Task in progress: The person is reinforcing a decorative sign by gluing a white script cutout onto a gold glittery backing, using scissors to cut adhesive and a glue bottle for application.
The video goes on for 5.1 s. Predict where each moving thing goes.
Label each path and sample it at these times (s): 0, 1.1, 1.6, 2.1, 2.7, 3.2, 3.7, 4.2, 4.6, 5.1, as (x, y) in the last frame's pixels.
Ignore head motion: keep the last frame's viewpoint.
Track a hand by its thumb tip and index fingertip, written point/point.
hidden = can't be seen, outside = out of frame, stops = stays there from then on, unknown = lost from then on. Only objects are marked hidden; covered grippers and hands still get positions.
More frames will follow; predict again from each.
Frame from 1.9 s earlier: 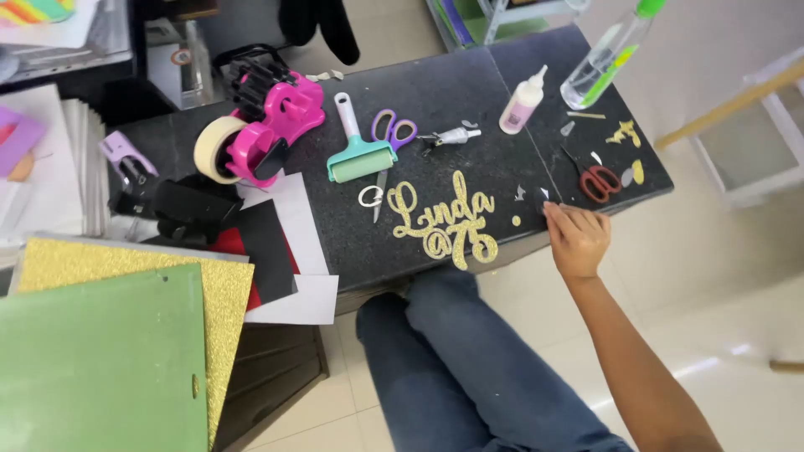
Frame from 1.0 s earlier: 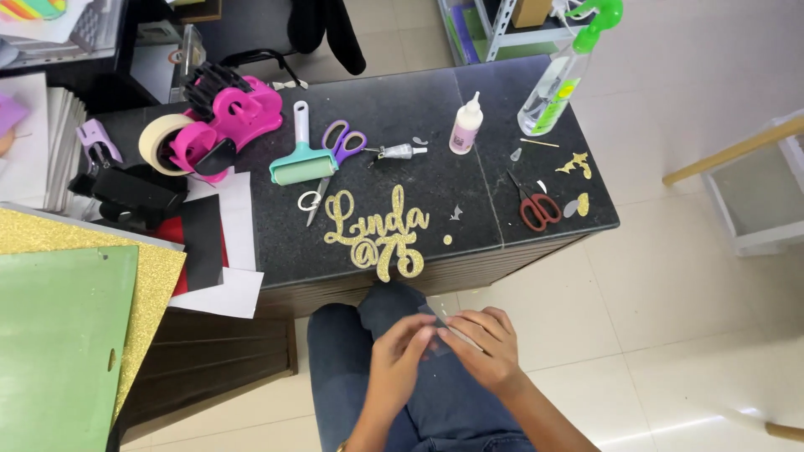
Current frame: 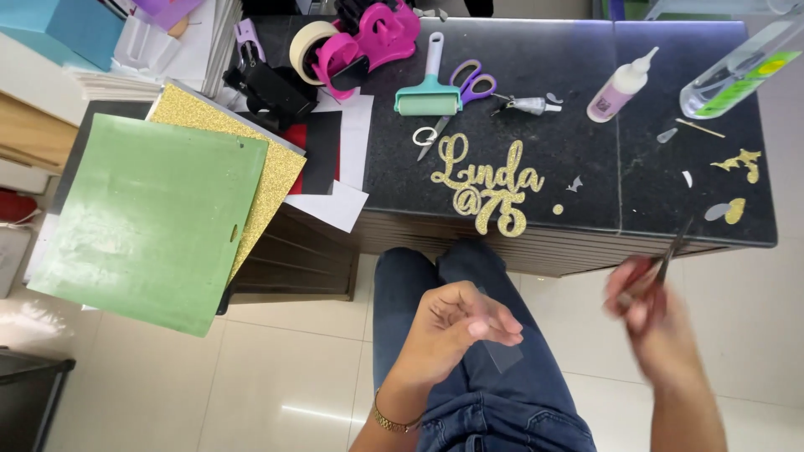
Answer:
red-handled scissors: (653, 276) (516, 447) (515, 450) (515, 447) (516, 446) (516, 443) (514, 443) (515, 439) (511, 436) (511, 431)
clear plastic sheet piece: (499, 347) (481, 374) (485, 375) (485, 375) (483, 373) (490, 379) (493, 382) (496, 379) (486, 370) (479, 357)
left hand: (483, 324)/(485, 327) (457, 385)/(483, 334) (459, 388)/(484, 335) (461, 389)/(485, 336) (457, 386)/(479, 334) (467, 395)/(487, 338) (473, 405)/(503, 340) (470, 401)/(499, 339) (467, 398)/(495, 335) (464, 387)/(491, 327)
right hand: (644, 303)/(614, 288) outside outside outside outside outside outside outside outside outside

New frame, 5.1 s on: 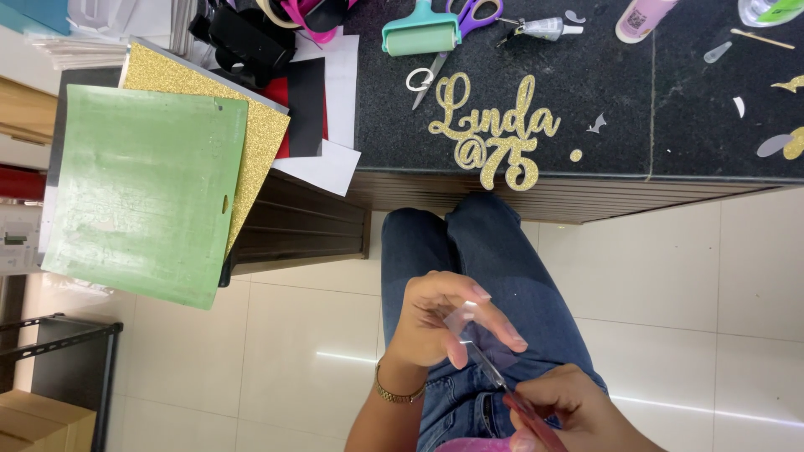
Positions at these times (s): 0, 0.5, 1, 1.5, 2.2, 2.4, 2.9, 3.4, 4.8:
red-handled scissors: (513, 399) (527, 378) (539, 396) (537, 397) (540, 397) (541, 397) (540, 398) (528, 405) (678, 195)
clear plastic sheet piece: (472, 329) (488, 310) (511, 330) (508, 335) (515, 337) (517, 336) (515, 336) (497, 339) (483, 286)
left hand: (455, 362)/(486, 296) (493, 347)/(460, 301) (515, 365)/(479, 329) (516, 373)/(479, 331) (522, 376)/(483, 334) (522, 370)/(485, 335) (522, 373)/(484, 331) (476, 395)/(508, 359) (486, 307)/(502, 271)
right hand: (499, 432)/(538, 438) (518, 416)/(529, 422) (518, 415)/(523, 424) (517, 417)/(520, 425) (531, 420)/(518, 426) (526, 421)/(519, 425) (529, 420)/(520, 424) (503, 431)/(538, 434) (671, 219)/(681, 202)

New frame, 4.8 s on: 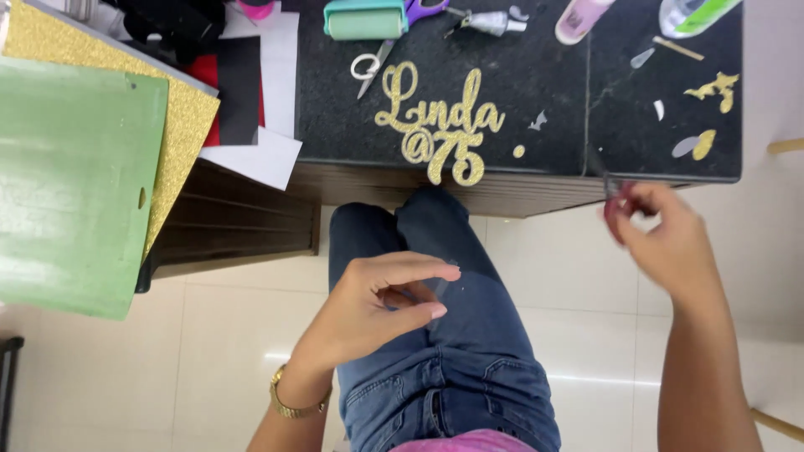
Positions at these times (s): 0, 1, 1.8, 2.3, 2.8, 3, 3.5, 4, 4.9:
red-handled scissors: (617, 198) (634, 138) stops
clear plastic sheet piece: (440, 291) (528, 281) (581, 128) stops
tiny clear plastic strip: hidden (530, 282) (623, 236) (477, 209) (397, 232) hidden hidden hidden hidden
silver glue tube with binder clip: (487, 21) (487, 21) (487, 21) (487, 21) (481, 18) (507, 89) (529, 191) (526, 249) (444, 304)
small white glue cap: (516, 26) (516, 26) (516, 26) (516, 26) (485, 97) (471, 128) (490, 218) (482, 259) (469, 338)
left hand: (443, 314)/(459, 277) (534, 288)/(569, 246) (636, 178)/(631, 178) (465, 215)/(478, 211) (383, 234)/(395, 230) (414, 211)/(418, 205) (480, 230)/(492, 219) (494, 293)/(500, 297) (435, 344)/(433, 355)
right hand: (610, 220)/(619, 205) (536, 261)/(528, 260) (626, 240)/(629, 239) (526, 183)/(525, 172) (488, 34)/(483, 10) (498, 94)/(501, 76) (514, 196)/(515, 187) (545, 223)/(507, 237) (473, 327)/(482, 357)

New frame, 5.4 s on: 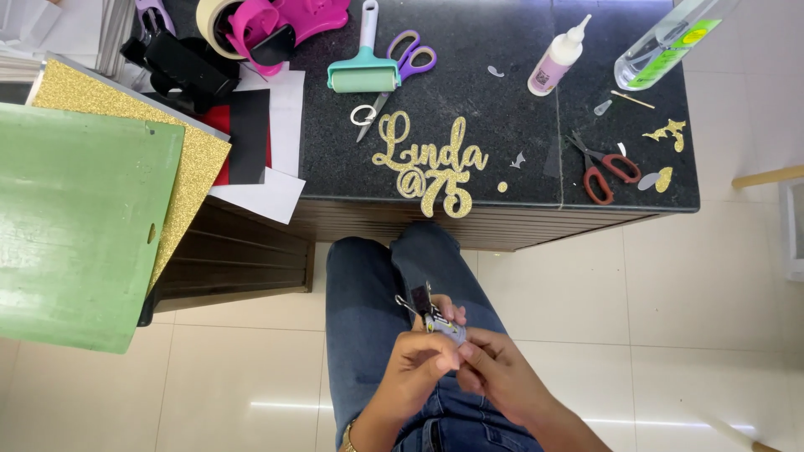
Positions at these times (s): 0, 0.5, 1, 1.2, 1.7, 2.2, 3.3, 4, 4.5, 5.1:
silver glue tube with binder clip: (441, 325) (458, 327) (451, 309) (449, 300) (450, 293) (451, 288) stops
left hand: (449, 357)/(451, 368) (466, 361)/(475, 374) (447, 319)/(460, 318) (445, 317)/(458, 316) (438, 300)/(450, 292) (438, 298)/(450, 295) (437, 287)/(449, 273) (436, 293)/(449, 288) (435, 286)/(447, 274) (438, 289)/(452, 278)
right hand: (459, 346)/(458, 366) (486, 335)/(471, 366) (474, 327)/(475, 317) (481, 320)/(467, 332) (482, 316)/(478, 305) (474, 310)/(473, 306) (480, 305)/(483, 301) (470, 305)/(463, 322) (472, 315)/(480, 298) (479, 309)/(483, 302)

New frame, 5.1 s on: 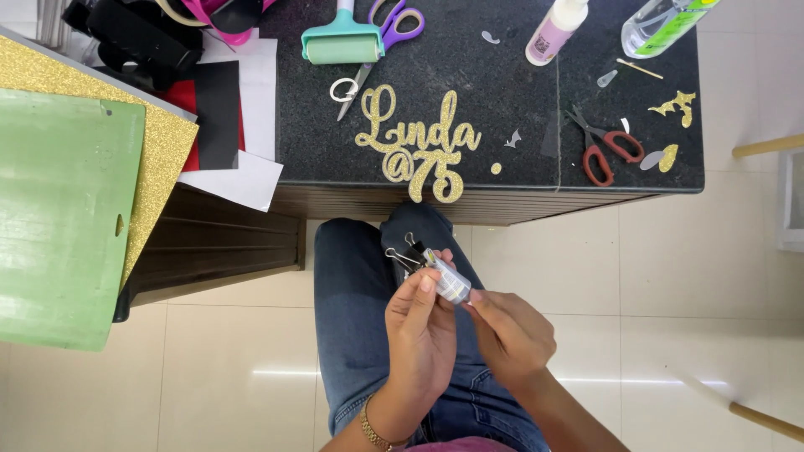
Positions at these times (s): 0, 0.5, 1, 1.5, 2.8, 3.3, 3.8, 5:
silver glue tube with binder clip: (446, 279) (446, 279) (447, 279) (442, 279) (439, 278) (343, 259) (351, 269) (613, 333)
small white glue cap: (475, 301) (475, 300) (475, 302) hidden (471, 308) (533, 226) (532, 126) (532, 121)
left hand: (428, 282)/(444, 271) (427, 287)/(439, 280) (426, 278)/(439, 265) (423, 286)/(439, 282) (418, 278)/(429, 265) (313, 269)/(327, 259) (326, 278)/(338, 269) (474, 304)/(470, 294)
right hand: (472, 301)/(476, 295) (482, 289)/(457, 308) (474, 301)/(473, 304) (465, 296)/(451, 308) (478, 306)/(469, 335) (533, 236)/(528, 222) (534, 129)/(533, 121) (598, 342)/(604, 302)

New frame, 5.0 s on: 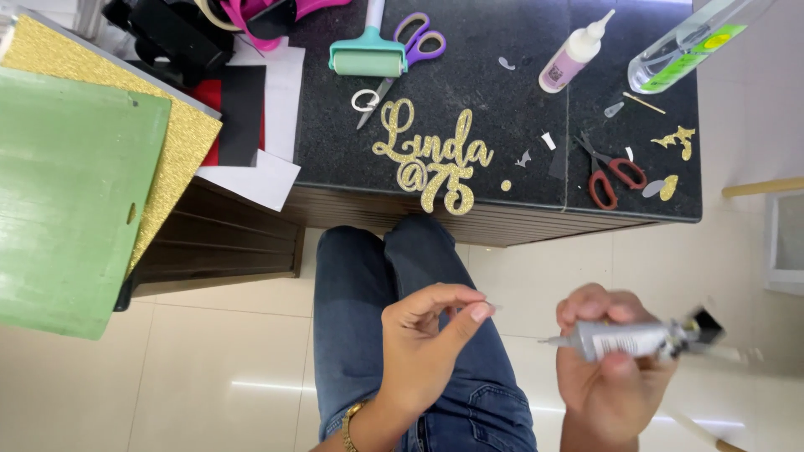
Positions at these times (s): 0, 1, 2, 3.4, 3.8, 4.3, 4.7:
tiny clear plastic strip: (492, 306) (534, 354) (530, 348) (430, 294) (433, 297) (432, 299) (441, 296)
silver glue tube with binder clip: (624, 340) (591, 416) (596, 406) (576, 154) stops
left hand: (487, 307)/(484, 297) (520, 352)/(521, 344) (518, 347)/(516, 339) (411, 302)/(422, 290) (413, 302)/(426, 294) (413, 304)/(426, 295) (420, 302)/(433, 293)
right hand: (609, 349)/(616, 311) (586, 421)/(631, 425) (574, 382)/(623, 412) (500, 202)/(507, 179) (496, 204)/(506, 180) (502, 208)/(508, 194) (498, 205)/(502, 195)

